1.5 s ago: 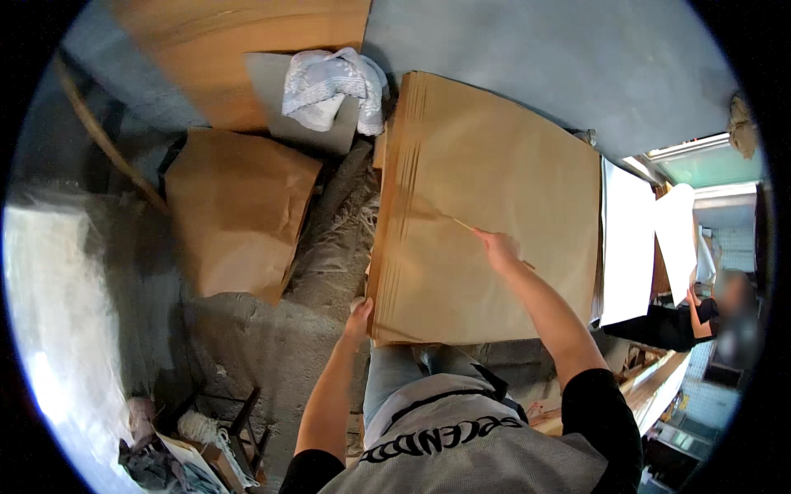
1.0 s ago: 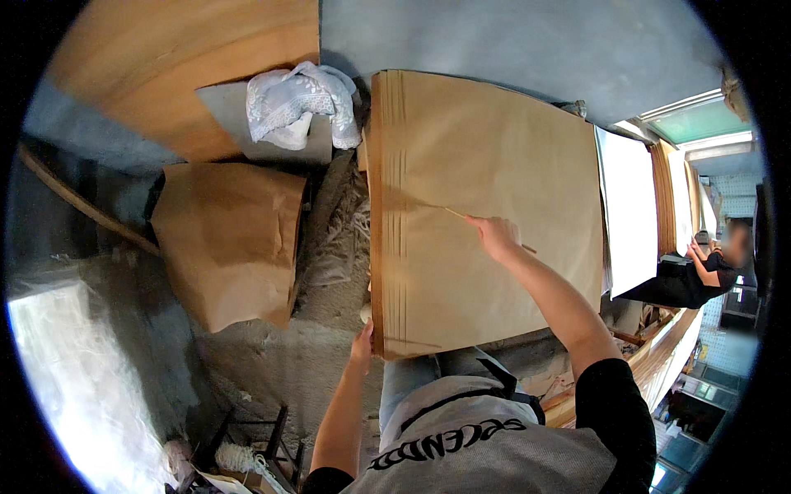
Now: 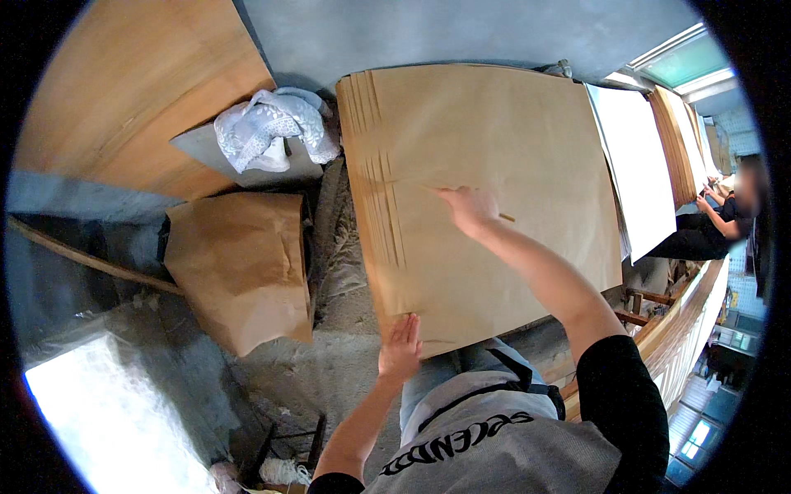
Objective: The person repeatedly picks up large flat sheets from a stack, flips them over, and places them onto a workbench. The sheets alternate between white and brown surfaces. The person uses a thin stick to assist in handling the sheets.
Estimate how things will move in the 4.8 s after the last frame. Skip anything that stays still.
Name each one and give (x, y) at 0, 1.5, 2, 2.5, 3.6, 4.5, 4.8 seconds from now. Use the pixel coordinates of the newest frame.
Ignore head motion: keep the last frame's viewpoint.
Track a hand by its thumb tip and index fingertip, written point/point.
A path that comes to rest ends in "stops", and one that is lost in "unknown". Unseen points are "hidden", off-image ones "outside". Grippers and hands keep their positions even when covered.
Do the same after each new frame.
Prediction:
thin wooden stick: (467, 201) (518, 291) (481, 299) (540, 326) (579, 277) (595, 305) (596, 303)
bunch of brown paper sheets: (487, 198) (493, 217) (502, 219) (521, 231) (505, 198) (494, 226) (491, 225)
left hand: (421, 342)/(416, 318) (389, 269)/(384, 265) (393, 318)/(399, 320) (464, 345)/(466, 334) (459, 313)/(460, 315) (487, 323)/(489, 326) (491, 321)/(493, 323)
right hand: (462, 197)/(445, 187) (515, 292)/(508, 280) (479, 301)/(468, 295) (528, 333)/(524, 330) (570, 275)/(567, 275) (588, 289)/(587, 297) (592, 287)/(589, 293)

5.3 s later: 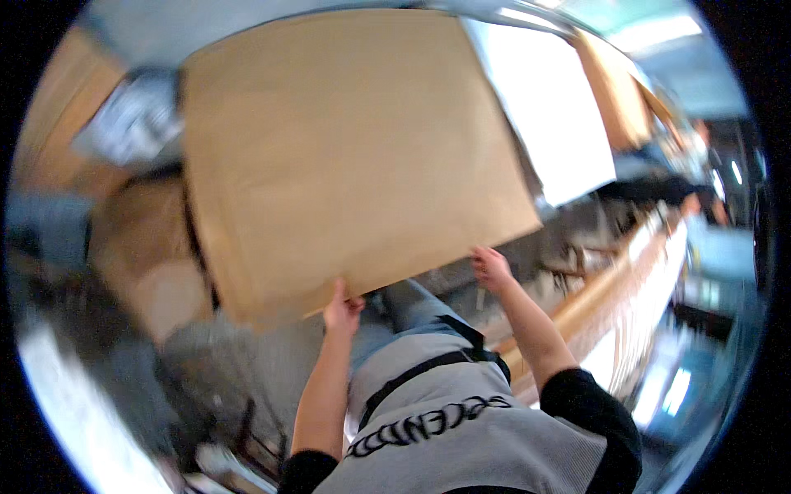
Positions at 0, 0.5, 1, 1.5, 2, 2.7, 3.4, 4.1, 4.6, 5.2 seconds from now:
thin wooden stick: (485, 258) (476, 262) (547, 226) (561, 209) (497, 227) (311, 276) (514, 243) (527, 234) (529, 235) (522, 251)
bunch of brown paper sheets: (352, 151) (370, 153) (353, 153) (358, 149) (348, 143) (226, 216) (224, 206) (235, 241) (237, 238) (223, 223)
large white paper sheet: (550, 105) (550, 105) (550, 105) (560, 113) (552, 116) (379, 140) (396, 136) (372, 163) (371, 166) (379, 167)
left hand: (338, 282)/(347, 287) (316, 284)/(324, 288) (298, 297)/(304, 301) (309, 300)/(314, 304) (337, 288)/(342, 287) (351, 284)/(357, 282) (301, 298)/(306, 301) (307, 306)/(312, 312) (300, 306)/(304, 310) (296, 310)/(298, 314)
right hand: (478, 248)/(477, 254) (472, 254)/(467, 259) (540, 221)/(539, 224) (557, 199)/(558, 204) (520, 142)/(518, 141) (302, 282)/(307, 271) (513, 223)/(506, 225) (523, 216)/(522, 221) (525, 218)/(522, 224) (516, 228)/(512, 235)

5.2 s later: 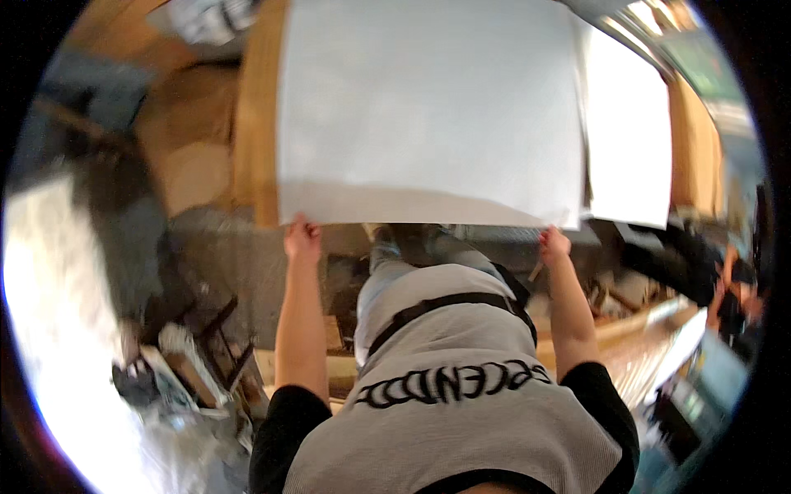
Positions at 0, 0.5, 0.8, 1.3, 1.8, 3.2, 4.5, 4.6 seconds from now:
thin wooden stick: (548, 251) (529, 242) (528, 244) (522, 240) (546, 226) hidden (376, 382) (375, 380)
bunch of brown paper sheets: (262, 111) (259, 96) (267, 77) (285, 49) outside outside (547, 420) (547, 420)
large white paper sheet: (430, 105) (450, 100) (450, 104) (468, 94) (638, 150) hidden (490, 444) (490, 444)
left hand: (301, 215)/(301, 219) (287, 217)/(291, 221) (296, 212)/(303, 218) (300, 201)/(306, 205) (487, 29)/(472, 23) unknown
right hand: (551, 225)/(545, 231) (528, 222)/(524, 228) (529, 227)/(524, 231) (519, 226)/(514, 235) (543, 210)/(534, 217) outside (378, 395)/(377, 390) (377, 395)/(375, 391)

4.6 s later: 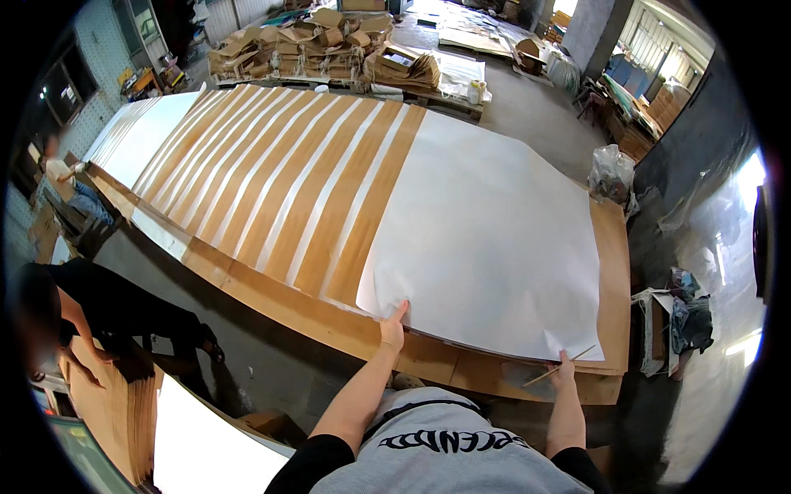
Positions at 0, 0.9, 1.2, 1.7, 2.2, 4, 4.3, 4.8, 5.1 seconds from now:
thin wooden stick: (559, 367) (563, 364) (563, 364) (553, 371) (555, 369) (520, 469) outside outside outside
large white paper sheet: (489, 241) (482, 252) (479, 254) (482, 251) (509, 257) (584, 312) (584, 312) hidden hidden
left hand: (406, 301)/(402, 296) (360, 302)/(364, 310) (358, 305)/(362, 311) (349, 305)/(353, 305) (343, 303)/(344, 311) (543, 403)/(540, 407) (562, 448)/(557, 449) (574, 480)/(569, 480) (588, 451)/(586, 450)
right hand: (564, 349)/(561, 349) (567, 347)/(562, 348) (566, 347)/(561, 348) (563, 348)/(557, 345) (556, 353)/(553, 353) (519, 470)/(518, 468) outside outside outside

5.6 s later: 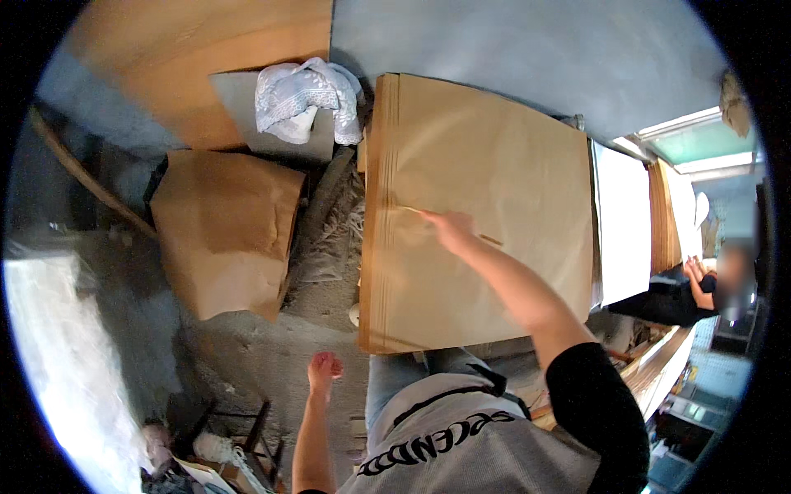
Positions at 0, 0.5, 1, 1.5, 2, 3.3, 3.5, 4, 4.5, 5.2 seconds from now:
thin wooden stick: (447, 224) (453, 219) (433, 222) (414, 221) (413, 210) (499, 294) (497, 315) (505, 318) (510, 321) (505, 367)
bunch of brown paper sheets: (482, 212) (486, 216) (490, 220) (490, 221) (492, 223) (493, 227) (493, 236) (501, 233) (498, 229) (506, 255)
left hand: (329, 355)/(332, 355) (340, 372)/(342, 373) (333, 365)/(335, 365) (333, 369)/(334, 368) (338, 371)/(339, 370) (411, 330)/(421, 311) (402, 328)/(413, 309) (404, 321)/(408, 304) (403, 291)/(393, 287) (451, 355)/(457, 347)
right hand: (443, 225)/(422, 212) (444, 218)/(424, 210) (428, 226)/(408, 219) (397, 224)/(380, 221) (402, 215)/(385, 207) (487, 293)/(475, 285) (484, 313)/(472, 307) (493, 316)/(484, 313) (506, 319)/(502, 315) (495, 373)/(492, 370)

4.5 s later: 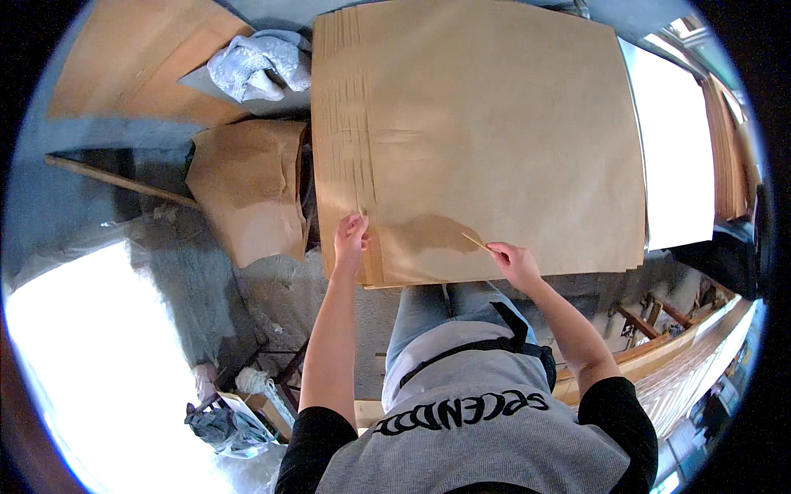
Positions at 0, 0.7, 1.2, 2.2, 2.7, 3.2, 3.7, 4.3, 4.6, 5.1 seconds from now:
thin wooden stick: (502, 256) (499, 313) (566, 281) (579, 255) (575, 279) (581, 265) (583, 261) (583, 274) (578, 271) (574, 279)
bunch of brown paper sheets: (488, 142) (490, 175) (505, 138) (494, 145) (489, 144) (477, 145) (466, 151) (465, 158) (460, 151) (471, 139)
left hand: (365, 219)/(361, 216) (411, 291)/(425, 283) (429, 253)/(432, 253) (406, 248)/(412, 253) (424, 279)/(425, 278) (414, 263)/(420, 268) (423, 249)/(429, 253) (390, 282)/(383, 290) (373, 260)/(360, 262) (370, 259)/(366, 263)
right hand: (496, 253)/(492, 247) (484, 318)/(484, 315) (574, 261)/(568, 273) (571, 241)/(571, 249) (571, 263)/(573, 256) (576, 244)/(575, 257) (576, 238)/(578, 247) (582, 251)/(577, 256) (579, 249)/(576, 256) (577, 255)/(574, 261)

